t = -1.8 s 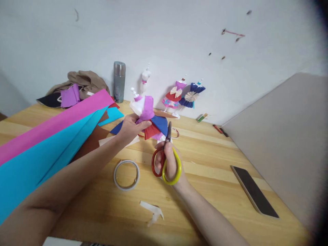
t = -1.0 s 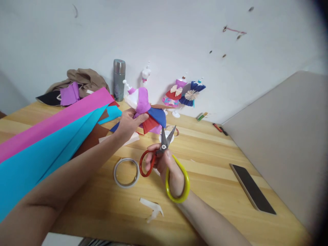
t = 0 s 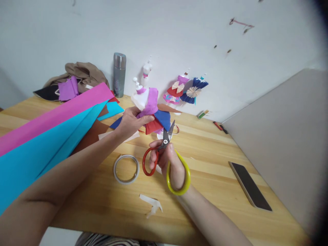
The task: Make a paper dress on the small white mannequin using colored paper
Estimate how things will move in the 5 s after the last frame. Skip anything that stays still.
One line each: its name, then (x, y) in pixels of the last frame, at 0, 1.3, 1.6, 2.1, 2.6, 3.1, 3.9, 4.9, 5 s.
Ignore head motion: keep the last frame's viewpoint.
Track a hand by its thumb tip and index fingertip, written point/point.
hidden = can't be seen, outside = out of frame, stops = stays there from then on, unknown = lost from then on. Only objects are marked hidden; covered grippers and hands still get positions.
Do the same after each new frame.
small white mannequin with purple, red and blue paper dress: (150, 109) (150, 110) (148, 110) (151, 114) (151, 114) (151, 115) (131, 98) (152, 118) (153, 117)
scissors with red and yellow handles: (166, 152) (164, 153) (166, 154) (169, 152) (168, 152) (168, 153) (161, 171) (158, 161) (158, 161)
left hand: (155, 117)/(153, 114) (155, 117)/(152, 114) (154, 116)/(149, 117) (156, 122)/(151, 119) (155, 122)/(154, 118) (155, 123)/(154, 119) (135, 88)/(135, 93) (151, 124)/(153, 121) (152, 124)/(155, 119)
right hand: (169, 142)/(151, 146) (166, 142)/(151, 151) (168, 145)/(151, 150) (169, 143)/(152, 148) (170, 141)/(152, 148) (167, 140)/(153, 151) (154, 177)/(160, 175) (173, 134)/(173, 138) (168, 129)/(167, 115)

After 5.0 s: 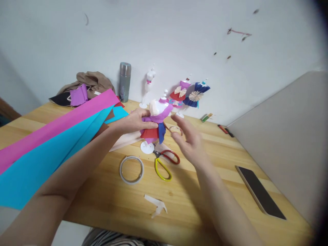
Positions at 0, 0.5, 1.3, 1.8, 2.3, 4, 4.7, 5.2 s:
small white mannequin with purple, red and blue paper dress: (157, 120) (156, 120) (156, 120) (156, 121) (156, 121) (154, 120) (155, 119) (167, 113)
right hand: (171, 131)/(170, 118) (154, 133)/(157, 116) (161, 156)/(157, 149) (159, 143)/(155, 146) (163, 164)/(167, 166) (150, 127)/(152, 118) (151, 129)/(153, 121) (162, 122)/(167, 116)

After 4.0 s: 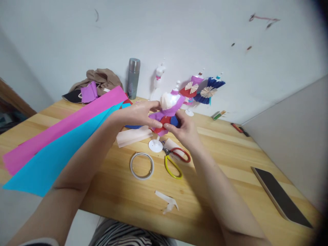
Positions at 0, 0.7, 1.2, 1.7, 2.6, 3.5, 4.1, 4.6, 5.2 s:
small white mannequin with purple, red and blue paper dress: (166, 116) (167, 115) (181, 109) (168, 104) (175, 121) (171, 121) (161, 112) (160, 113) (159, 115)
right hand: (162, 123)/(163, 114) (163, 126)/(164, 117) (175, 118)/(180, 112) (162, 128)/(168, 110) (173, 125)/(173, 119) (171, 125)/(173, 122) (178, 146)/(183, 149) (173, 162)/(173, 156) (176, 159)/(174, 154)

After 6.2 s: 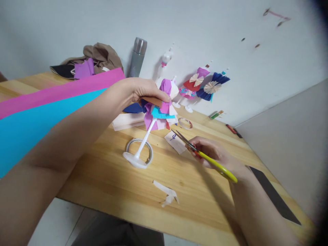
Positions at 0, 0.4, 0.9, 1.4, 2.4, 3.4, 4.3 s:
small white mannequin with purple, red and blue paper dress: (163, 105) (166, 110) (166, 112) (166, 112) hidden (173, 105) (168, 108)
scissors with red and yellow handles: (199, 152) (194, 153) (192, 152) (193, 156) (197, 164) (213, 165) (214, 167)
left hand: (170, 103)/(164, 105) (173, 109)/(166, 111) (174, 114)/(164, 112) (173, 114)/(164, 111) unknown
right hand: (195, 164)/(189, 152) (188, 161)/(185, 150) (184, 161)/(183, 150) (187, 165)/(183, 154) (194, 175)/(188, 167) (232, 191)/(200, 165) (222, 187)/(199, 163)

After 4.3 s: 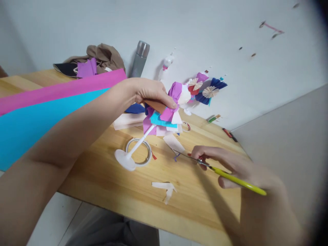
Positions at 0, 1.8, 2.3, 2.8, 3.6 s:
small white mannequin with purple, red and blue paper dress: (169, 109) (171, 114) (163, 95) (165, 98) hidden
scissors with red and yellow handles: (210, 167) (223, 141) (179, 164) (188, 183) (188, 183)
left hand: (176, 109)/(166, 109) (181, 113)/(165, 109) (168, 91)/(152, 90) (171, 95)/(166, 97) unknown
right hand: (217, 186)/(196, 163) (208, 144)/(210, 132) (182, 169)/(173, 154) (165, 158)/(164, 158) (164, 154)/(165, 156)

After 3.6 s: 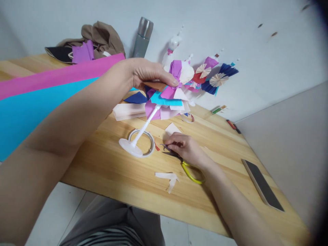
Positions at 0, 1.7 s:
white strips of tape backing paper: (170, 178) (164, 183)
right hand: (167, 145)/(167, 147) (170, 176)/(174, 184)

